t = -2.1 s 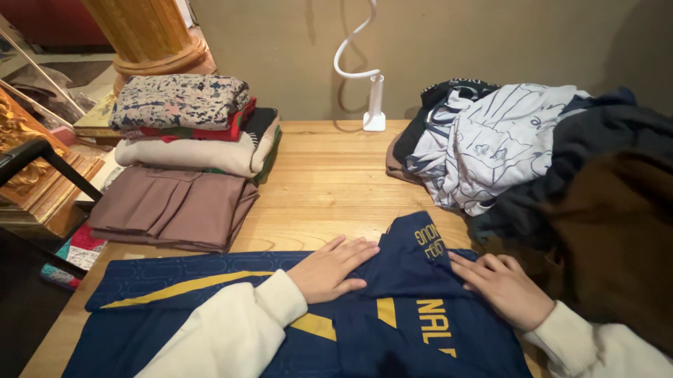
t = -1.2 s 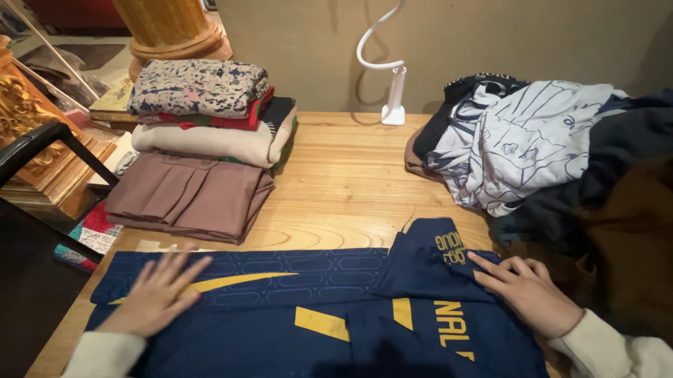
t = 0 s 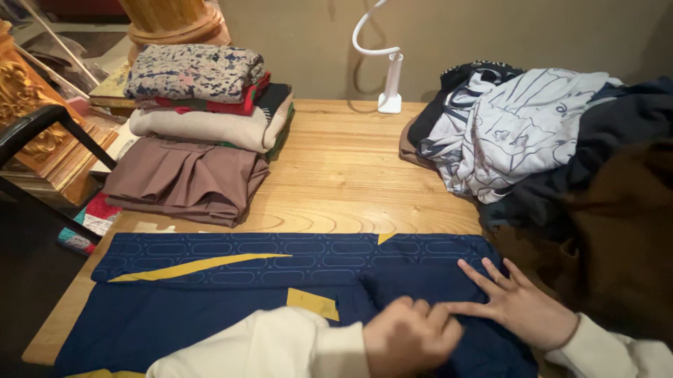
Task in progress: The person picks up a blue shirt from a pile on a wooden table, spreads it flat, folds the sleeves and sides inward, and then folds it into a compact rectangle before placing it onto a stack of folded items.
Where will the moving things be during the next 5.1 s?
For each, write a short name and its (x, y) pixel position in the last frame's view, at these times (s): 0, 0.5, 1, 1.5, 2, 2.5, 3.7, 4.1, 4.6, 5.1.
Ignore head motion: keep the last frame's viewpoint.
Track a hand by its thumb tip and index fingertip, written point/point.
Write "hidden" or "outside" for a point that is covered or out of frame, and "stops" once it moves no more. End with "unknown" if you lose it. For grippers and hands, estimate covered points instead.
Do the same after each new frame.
navy blue jersey with yellow print: (316, 294) (319, 302) (317, 302) (316, 297) (334, 311) (336, 322) (291, 226) (314, 255) (315, 267) (345, 251)
left hand: (440, 339)/(437, 327) (433, 359)/(438, 343) outside/(464, 376) (429, 346)/(444, 337) (366, 268)/(367, 258) (372, 279)/(373, 250) (353, 165)/(326, 149) (343, 203)/(317, 178) (316, 237)/(307, 204) (340, 194)/(321, 170)
right hand: (493, 310)/(446, 299) (491, 312)/(440, 298) (491, 324)/(446, 289) (479, 314)/(456, 262) (477, 281)/(462, 250) (470, 287)/(456, 251) (430, 305)/(411, 274) (398, 270)/(391, 242) (379, 206)/(375, 183) (385, 176)/(383, 162)

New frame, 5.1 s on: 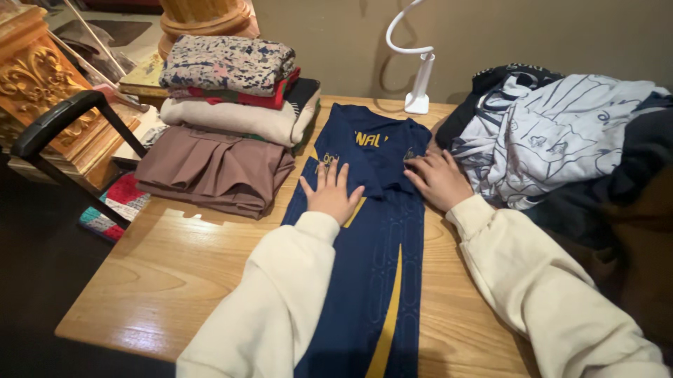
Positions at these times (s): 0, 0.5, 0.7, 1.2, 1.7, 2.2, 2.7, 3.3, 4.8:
navy blue jersey with yellow print: (363, 247) (345, 254) (348, 254) (365, 231) (362, 230) (365, 228) (371, 230) (367, 232) (376, 226)
left hand: (361, 190)/(344, 164) (349, 231)/(340, 194) (356, 226)/(351, 194) (365, 169)/(355, 145) (343, 215)/(342, 184) (329, 226)/(334, 201) (309, 277)/(332, 269) (283, 360)/(319, 345) (330, 258)/(335, 241)
right hand: (409, 174)/(408, 160) (400, 184)/(404, 161) (398, 180)/(409, 149) (388, 196)/(381, 174) (402, 185)/(394, 159) (419, 313)/(392, 291) (472, 345)/(431, 327) (462, 356)/(428, 350) (450, 269)/(448, 260)

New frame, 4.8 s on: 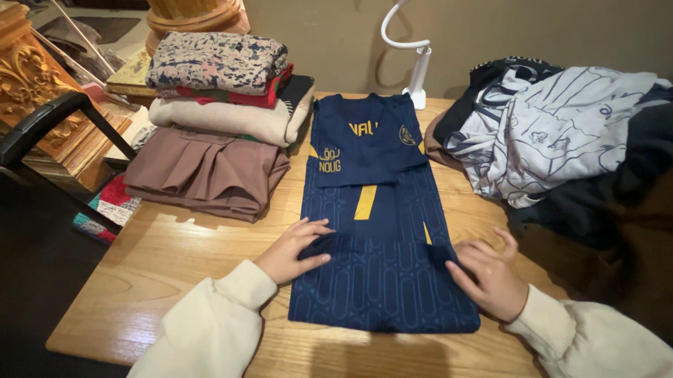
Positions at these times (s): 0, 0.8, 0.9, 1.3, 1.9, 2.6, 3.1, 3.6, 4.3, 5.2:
navy blue jersey with yellow print: (374, 226) (376, 238) (376, 239) (379, 253) (381, 252) (382, 252) (381, 250) (383, 250) (379, 266) (378, 241)
left hand: (328, 259)/(333, 241) (317, 237)/(316, 224) (317, 241)/(314, 226) (315, 267)/(316, 252) (316, 246)/(307, 231) (314, 239)/(306, 229) (311, 233)/(307, 220) (335, 271)/(346, 238) (315, 278)/(312, 257) (319, 200)/(315, 175)
right hand: (451, 268)/(449, 259) (445, 237)/(447, 227) (441, 242)/(447, 228) (448, 253)/(441, 246) (445, 240)/(456, 230) (445, 241)/(454, 228) (447, 236)/(452, 223) (435, 254)/(424, 232) (439, 280)/(442, 255) (432, 206)/(429, 181)

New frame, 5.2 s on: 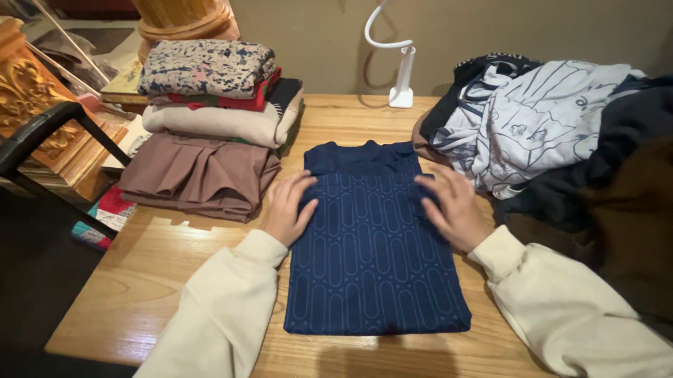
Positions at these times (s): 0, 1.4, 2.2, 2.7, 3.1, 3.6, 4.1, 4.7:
navy blue jersey with yellow print: (371, 242) (374, 258) (376, 258) (375, 258) (376, 258) (393, 273) (392, 273) (391, 267)
left hand: (313, 203)/(308, 178) (301, 191)/(297, 183) (306, 199)/(297, 192) (327, 219)/(324, 192) (330, 227)/(332, 202) (347, 263)/(370, 251) (332, 223)/(320, 213) (320, 196)/(315, 187)
right hand: (423, 206)/(420, 181) (426, 192)/(423, 175) (431, 193)/(427, 178) (399, 230)/(391, 199) (405, 235)/(398, 203) (488, 324)/(436, 299) (474, 238)/(469, 220) (461, 201)/(458, 189)

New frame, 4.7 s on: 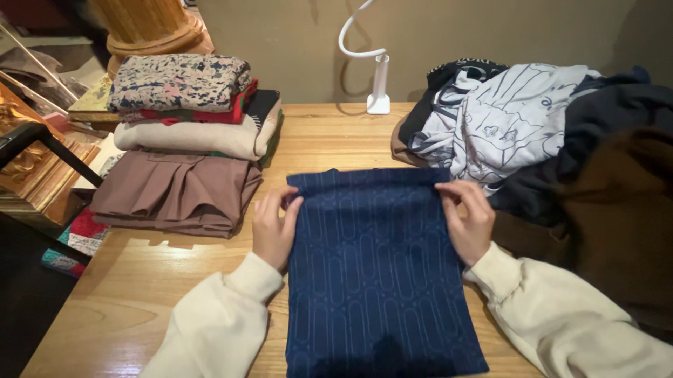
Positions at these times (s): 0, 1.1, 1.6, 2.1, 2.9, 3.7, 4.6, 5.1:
navy blue jersey with yellow print: (376, 268) (379, 266) (377, 266) (378, 265) (379, 264) (379, 262) (386, 255) (386, 261)
left hand: (301, 201)/(295, 193) (337, 231)/(342, 205) (319, 246)/(332, 221) (320, 279)/(335, 259) (291, 315)/(334, 295) (301, 320)/(351, 297) (315, 261)/(311, 253) (332, 286)/(319, 263)
right hand: (440, 197)/(437, 186) (403, 216)/(393, 194) (435, 285)/(411, 261) (444, 300)/(416, 273) (480, 316)/(422, 289) (464, 311)/(417, 296) (454, 252)/(458, 247) (439, 276)/(448, 252)

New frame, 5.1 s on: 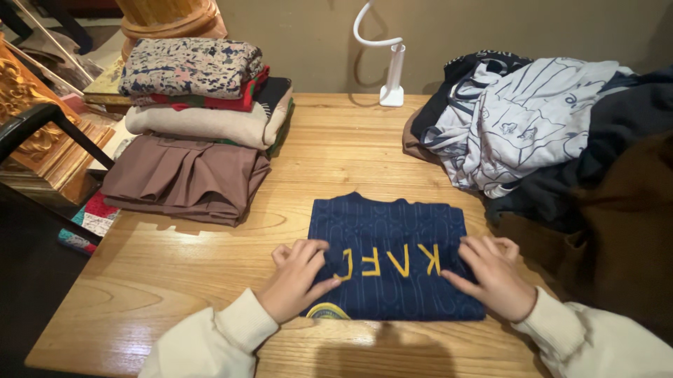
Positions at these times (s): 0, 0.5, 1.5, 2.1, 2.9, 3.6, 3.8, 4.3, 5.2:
left hand: (336, 283)/(323, 259) (334, 205)/(326, 195) (384, 243)/(375, 198) (374, 251)/(361, 206) (384, 303)/(397, 243) (328, 307)/(355, 284) (319, 306)/(335, 284) (331, 213)/(330, 208) (362, 276)/(374, 248)
right hand: (447, 278)/(457, 254) (464, 243)/(471, 239) (428, 276)/(425, 227) (435, 303)/(423, 238) (419, 305)/(404, 251) (416, 327)/(386, 304) (421, 325)/(390, 307) (426, 250)/(418, 221) (423, 275)/(408, 238)

